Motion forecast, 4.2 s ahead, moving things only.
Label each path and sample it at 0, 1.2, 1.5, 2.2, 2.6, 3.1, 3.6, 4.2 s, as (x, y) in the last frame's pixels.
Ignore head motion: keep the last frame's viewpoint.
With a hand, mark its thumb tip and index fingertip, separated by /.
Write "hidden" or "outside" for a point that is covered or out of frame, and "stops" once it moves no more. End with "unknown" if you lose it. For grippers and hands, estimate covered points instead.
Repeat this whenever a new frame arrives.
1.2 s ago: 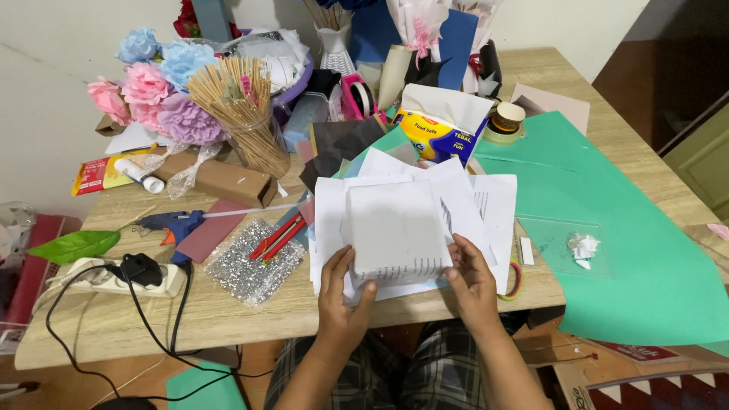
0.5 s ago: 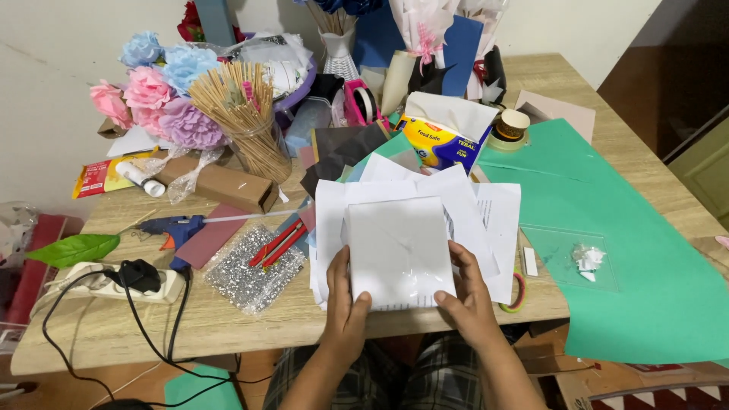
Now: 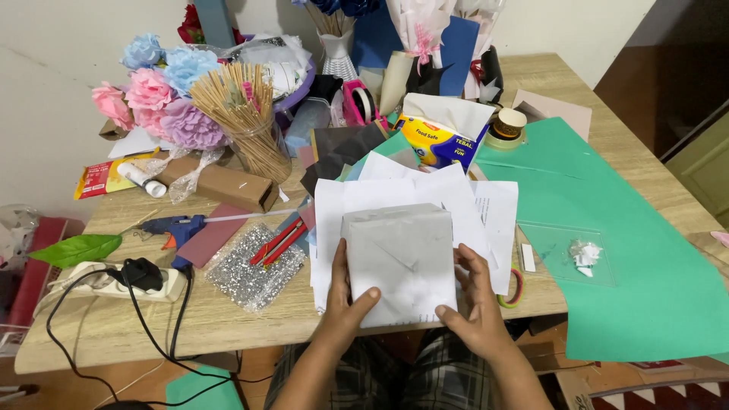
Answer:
white paper-wrapped box: (400, 265) (399, 267) (398, 266) (398, 266) (397, 265) (380, 251) (361, 242) (356, 246)
left hand: (377, 286)/(342, 239) (378, 296)/(342, 244) (378, 295)/(343, 243) (378, 296)/(343, 243) (377, 296)/(343, 243) (358, 276)/(322, 241) (343, 266)/(305, 238) (348, 273)/(305, 243)
right hand: (440, 303)/(463, 246) (420, 276)/(442, 237) (409, 287)/(413, 262) (408, 294)/(407, 267) (419, 290)/(437, 251) (444, 269)/(442, 243) (402, 292)/(429, 284) (353, 339)/(362, 255)

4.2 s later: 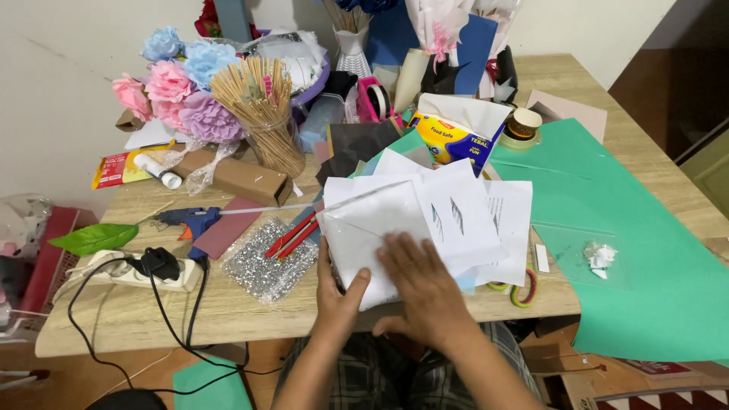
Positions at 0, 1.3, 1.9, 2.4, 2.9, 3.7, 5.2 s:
white paper-wrapped box: (375, 241) (398, 242) (398, 242) (392, 240) (400, 245) stops
left hand: (365, 269)/(322, 237) (353, 268)/(329, 234) (401, 299)/(367, 252) (438, 319)/(420, 282) (417, 293)/(398, 276) (405, 291)/(396, 277) (406, 290)/(396, 278)
right hand: (369, 334)/(380, 250) (447, 302)/(452, 235) (452, 260)/(446, 213) (434, 247)/(433, 208) (434, 270)/(457, 225) (462, 265)/(453, 249) (462, 269)/(453, 251)

